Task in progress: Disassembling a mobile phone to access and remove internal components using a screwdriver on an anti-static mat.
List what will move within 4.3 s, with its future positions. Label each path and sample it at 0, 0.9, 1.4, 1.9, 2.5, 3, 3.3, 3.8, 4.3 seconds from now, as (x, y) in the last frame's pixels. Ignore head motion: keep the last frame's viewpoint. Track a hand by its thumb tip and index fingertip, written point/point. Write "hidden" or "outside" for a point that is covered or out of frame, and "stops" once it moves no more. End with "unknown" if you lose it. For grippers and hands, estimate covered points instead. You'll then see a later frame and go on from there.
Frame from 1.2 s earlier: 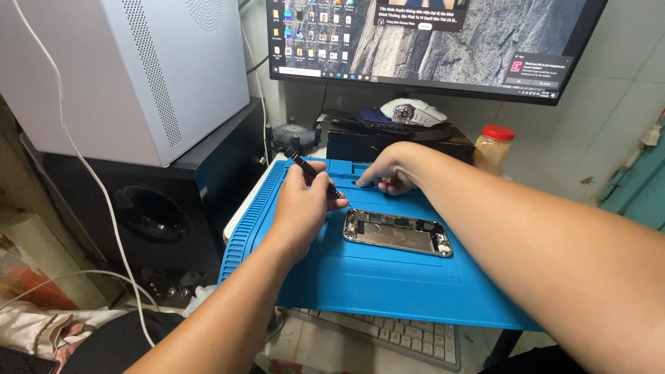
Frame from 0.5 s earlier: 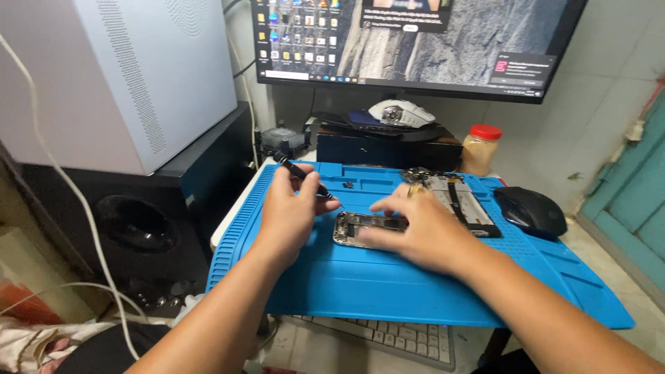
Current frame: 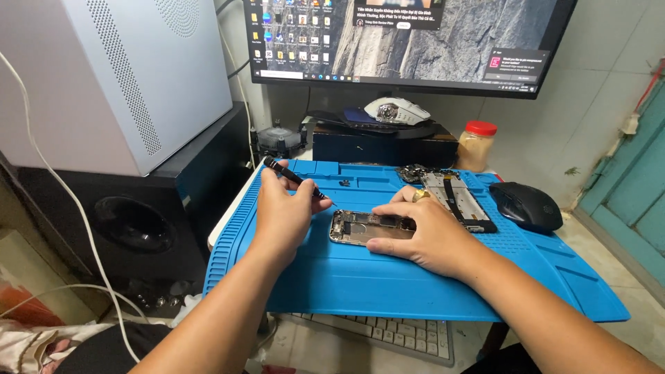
black precision screwdriver: (296, 180) (304, 182) (303, 183) (307, 181) (310, 181) (309, 183) (303, 182) (304, 181) (356, 177)
left hand: (306, 180)/(287, 166) (312, 184)/(278, 152) (312, 186)/(278, 154) (319, 187)/(286, 149) (319, 188)/(288, 145) (315, 186)/(283, 148) (311, 185)/(275, 151) (313, 186)/(278, 150) (364, 181)/(344, 131)
right hand: (364, 248)/(377, 215) (372, 245)/(348, 230) (368, 245)/(350, 235) (366, 243)/(351, 234) (367, 242)/(351, 232) (366, 242)/(349, 220) (374, 220)/(377, 197) (401, 213)/(387, 211) (410, 211)/(389, 212)

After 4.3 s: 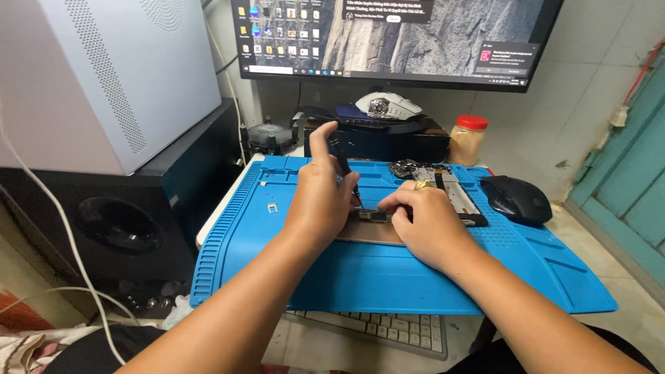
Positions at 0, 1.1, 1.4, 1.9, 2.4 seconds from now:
black precision screwdriver: (346, 172) (377, 173) (377, 167) stops
left hand: (354, 176)/(333, 126) (373, 186)/(385, 131) (378, 182)/(389, 130) (377, 183)/(384, 131) (376, 184)/(383, 131)
right hand: (401, 206)/(380, 208) (413, 207)/(387, 199) (405, 210)/(393, 208) (397, 220)/(394, 213) (395, 219)/(392, 212)

